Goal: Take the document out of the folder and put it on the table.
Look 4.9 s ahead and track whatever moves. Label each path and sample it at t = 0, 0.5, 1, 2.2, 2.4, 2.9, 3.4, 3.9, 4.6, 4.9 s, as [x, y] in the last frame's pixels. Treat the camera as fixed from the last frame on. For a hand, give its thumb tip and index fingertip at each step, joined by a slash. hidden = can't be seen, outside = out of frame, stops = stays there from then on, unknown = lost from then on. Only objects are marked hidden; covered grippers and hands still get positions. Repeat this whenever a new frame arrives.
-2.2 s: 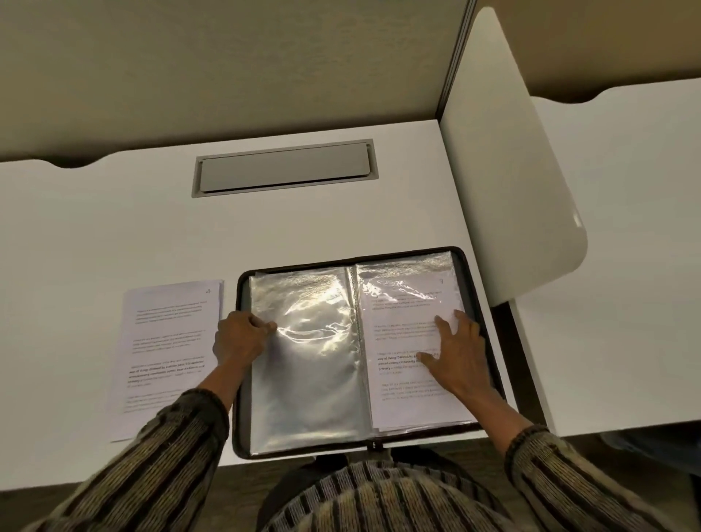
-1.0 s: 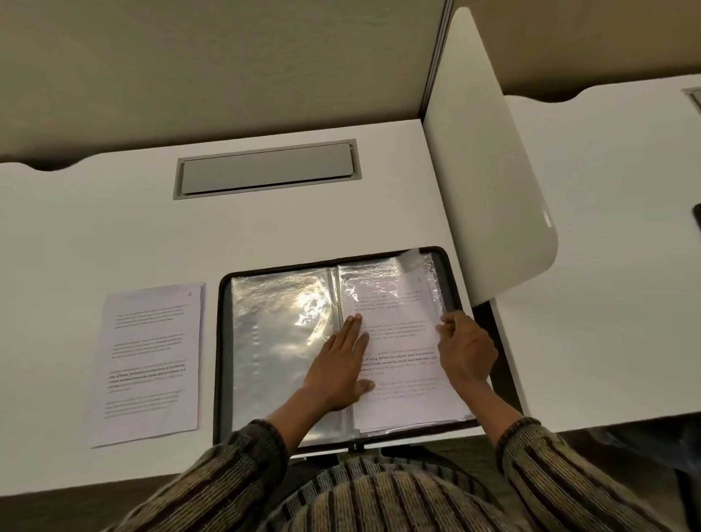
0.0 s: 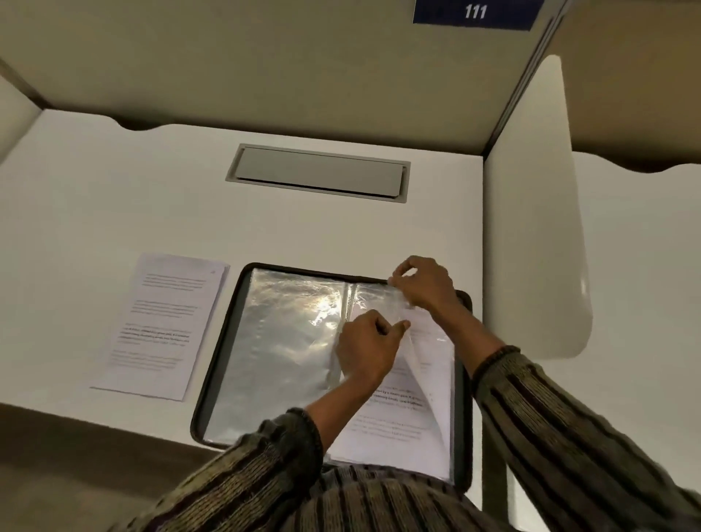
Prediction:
printed paper sheet: [396, 389] [396, 386] [396, 387] [405, 319] [409, 303] [401, 222] [355, 241] [262, 282] [160, 324] [161, 327]
left hand: [405, 319]/[389, 335] [429, 331]/[404, 339] [387, 397]/[367, 333] [386, 412]/[368, 338] [386, 413]/[370, 339] [387, 411]/[371, 338] [330, 317]/[282, 288] [222, 302]/[225, 293] [110, 319]/[104, 328] [119, 323]/[104, 333]
right hand: [389, 280]/[396, 279] [403, 311]/[412, 298] [418, 318]/[421, 300] [425, 279]/[438, 255] [439, 238]/[443, 232] [437, 169]/[436, 168] [376, 205]/[372, 199] [281, 212]/[296, 209] [185, 331]/[193, 334] [191, 330]/[197, 332]

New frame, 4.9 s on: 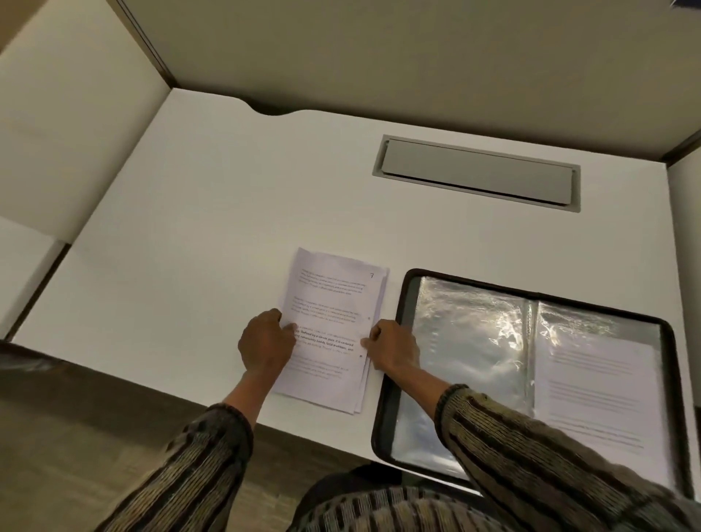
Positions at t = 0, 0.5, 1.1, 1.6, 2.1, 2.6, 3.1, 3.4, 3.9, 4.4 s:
clear plastic sleeve: [600, 389] [600, 389] [600, 389] [600, 389] [608, 412] [647, 430] [580, 414] [489, 389] [469, 383] [495, 383]
clear plastic sleeve: hidden hidden hidden hidden hidden hidden [639, 428] [639, 428] [615, 415] [656, 419]
left hand: [289, 324]/[279, 335] [295, 330]/[274, 309] [472, 371]/[468, 332] [527, 407]/[508, 353] [529, 408]/[510, 354] [674, 389]/[620, 402] [550, 355]/[546, 370] [470, 319]/[458, 328] [443, 327]/[423, 335] [529, 323]/[518, 337]
right hand: [363, 337]/[373, 341] [374, 337]/[378, 340] [527, 392]/[535, 389] [608, 409]/[651, 392] [645, 399]/[669, 393] [638, 406]/[654, 402] [662, 380]/[642, 368] [639, 370]/[659, 351] [624, 376]/[661, 347] [653, 358]/[660, 357]

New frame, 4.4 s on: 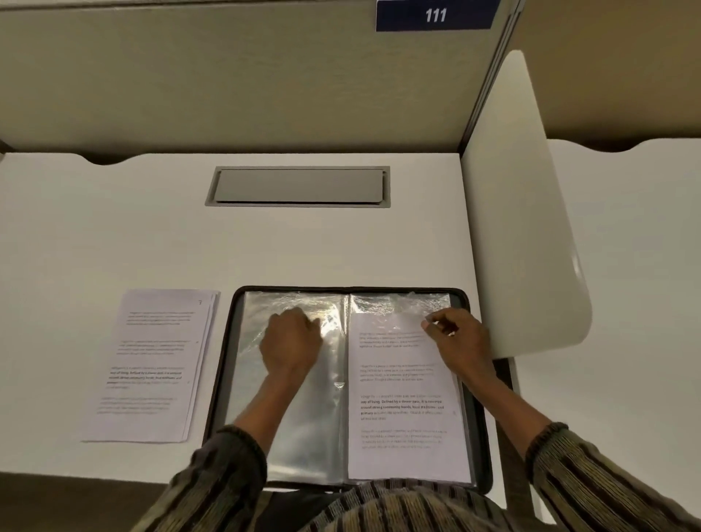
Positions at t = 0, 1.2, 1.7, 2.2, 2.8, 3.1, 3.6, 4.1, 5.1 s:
printed paper sheet: [405, 393] [404, 393] [405, 394] [405, 394] [408, 366] [408, 336] [408, 297] [403, 197] [269, 307]
left hand: [318, 317]/[310, 333] [372, 306]/[383, 318] [379, 307]/[389, 319] [380, 347]/[362, 336] [405, 421]/[360, 344] [405, 424]/[361, 346] [404, 425]/[361, 346] [404, 424]/[362, 347] [235, 329]/[236, 316]
right hand: [425, 326]/[428, 324] [374, 320]/[387, 303] [403, 302]/[387, 293] [405, 323]/[415, 312] [421, 288]/[423, 278] [416, 263]/[433, 256] [437, 247]/[443, 240] [443, 169]/[453, 166] [298, 275]/[312, 276]

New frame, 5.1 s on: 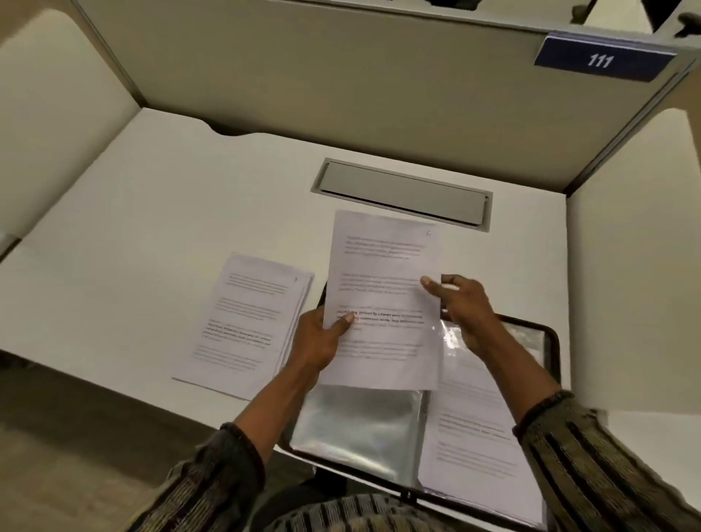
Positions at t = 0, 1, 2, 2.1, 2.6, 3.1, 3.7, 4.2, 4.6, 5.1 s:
printed paper sheet: [382, 301] [246, 326] stops
clear plastic sleeve: [482, 417] [482, 417] [482, 417] [482, 417] [487, 409] [495, 410] [398, 385] [369, 380] [369, 380] [370, 374]
left hand: [354, 313]/[352, 302] [208, 323]/[197, 327] [361, 350]/[346, 354] [386, 362]/[373, 360] [432, 415]/[409, 348] [442, 389]/[419, 357] [400, 332]/[400, 342] [349, 336]/[332, 338] [351, 336]/[327, 329] [459, 403]/[450, 368]
right hand: [424, 277]/[431, 281] [276, 331]/[287, 336] [422, 382]/[435, 373] [446, 393]/[477, 385] [495, 412]/[541, 405] [523, 400]/[535, 403] [455, 371]/[453, 369] [465, 406]/[503, 377] [471, 406]/[518, 386] [524, 399]/[548, 383]

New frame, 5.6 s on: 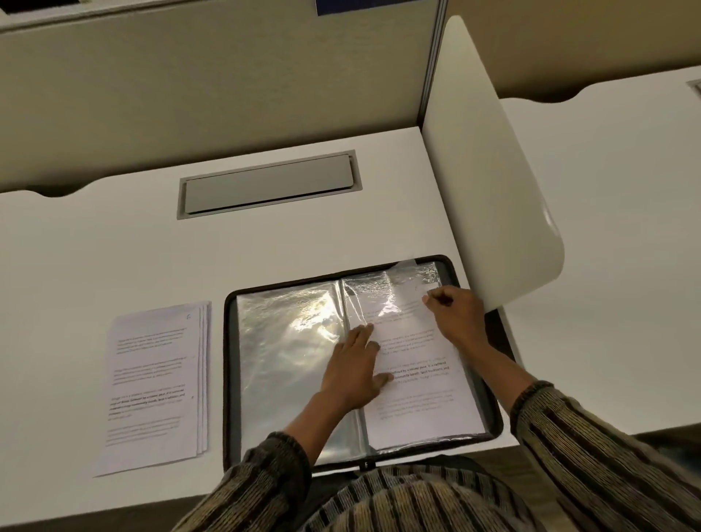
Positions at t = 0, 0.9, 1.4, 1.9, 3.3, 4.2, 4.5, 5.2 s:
printed paper sheet: [414, 364] [414, 363] [411, 363] [410, 364] [402, 305] [364, 184] [352, 245] [223, 363]
left hand: [393, 372]/[378, 343] [379, 289]/[377, 302] [366, 289]/[381, 307] [363, 308]/[360, 326] [416, 396]/[359, 324] [410, 371]/[351, 318] [271, 306]/[311, 302] [172, 377]/[178, 380]
right hand: [425, 298]/[427, 297] [405, 311]/[418, 313] [371, 283]/[379, 268] [401, 272]/[394, 280] [413, 257]/[422, 236] [397, 140]/[406, 124] [378, 181]/[383, 166] [264, 346]/[267, 341]

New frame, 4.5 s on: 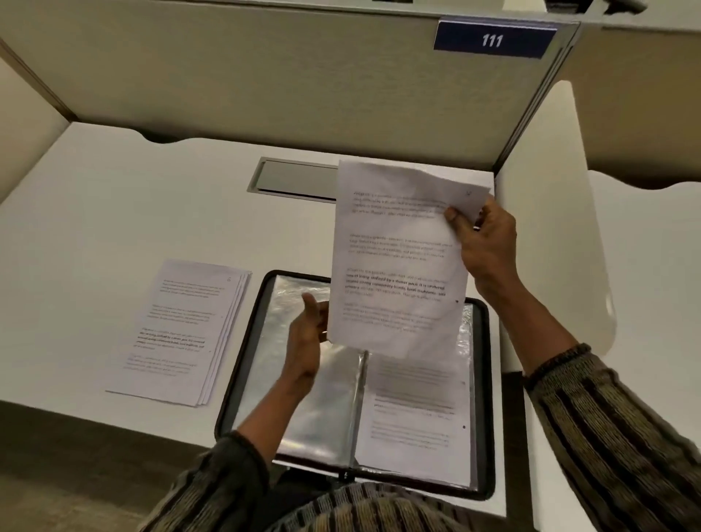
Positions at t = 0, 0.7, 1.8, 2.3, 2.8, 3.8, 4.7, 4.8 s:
printed paper sheet: [402, 261] [248, 330] [179, 331] stops
clear plastic sleeve: [416, 393] [416, 393] [416, 393] [416, 393] [416, 393] [410, 387] [304, 367] [304, 368]
left hand: [312, 292]/[346, 301] [203, 326]/[207, 331] [141, 332]/[120, 313] [240, 330]/[230, 307] [344, 394]/[340, 332] [385, 359]/[362, 355] [277, 323]/[268, 334] [277, 327]/[263, 338]
right hand: [446, 210]/[456, 198] [290, 328]/[294, 324] [210, 321]/[226, 322] [291, 329]/[298, 335] [387, 382]/[432, 363] [409, 377]/[417, 378] [379, 387]/[413, 353] [388, 390]/[426, 356]

